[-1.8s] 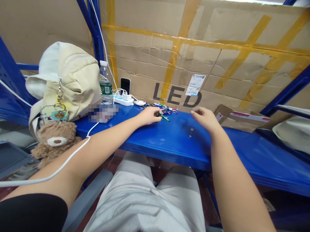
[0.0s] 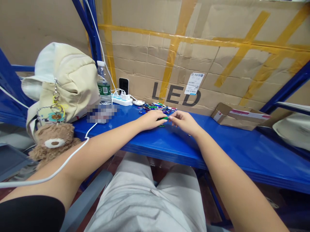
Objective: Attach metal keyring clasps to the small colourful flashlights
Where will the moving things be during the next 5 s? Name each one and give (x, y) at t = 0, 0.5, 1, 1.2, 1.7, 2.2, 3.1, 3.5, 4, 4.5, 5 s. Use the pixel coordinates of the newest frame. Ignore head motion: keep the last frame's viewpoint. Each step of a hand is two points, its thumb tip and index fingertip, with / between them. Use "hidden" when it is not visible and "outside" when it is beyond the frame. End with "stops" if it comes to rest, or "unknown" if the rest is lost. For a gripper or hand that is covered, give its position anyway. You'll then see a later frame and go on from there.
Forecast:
small green flashlight: (165, 119) (168, 118) (165, 118) (165, 117) (157, 115) (158, 114) (160, 119) (162, 117) stops
small teal flashlight: (162, 126) (162, 126) (162, 126) (162, 126) (161, 124) (169, 120) (166, 120) hidden hidden hidden hidden
left hand: (166, 121)/(168, 120) (166, 119)/(166, 119) (166, 121)/(167, 123) (167, 119)/(169, 119) (161, 116)/(158, 119) (165, 116)/(166, 115) (165, 125)/(159, 125) (170, 124)/(161, 121) (168, 125)/(161, 121) stops
right hand: (169, 117)/(171, 120) (168, 117)/(172, 121) (168, 119)/(169, 123) (168, 114)/(169, 122) (162, 126)/(166, 128) (168, 119)/(170, 125) (167, 121)/(169, 120) (165, 123)/(166, 121) (167, 118)/(170, 116) (166, 120)/(169, 119) (165, 120)/(167, 120)

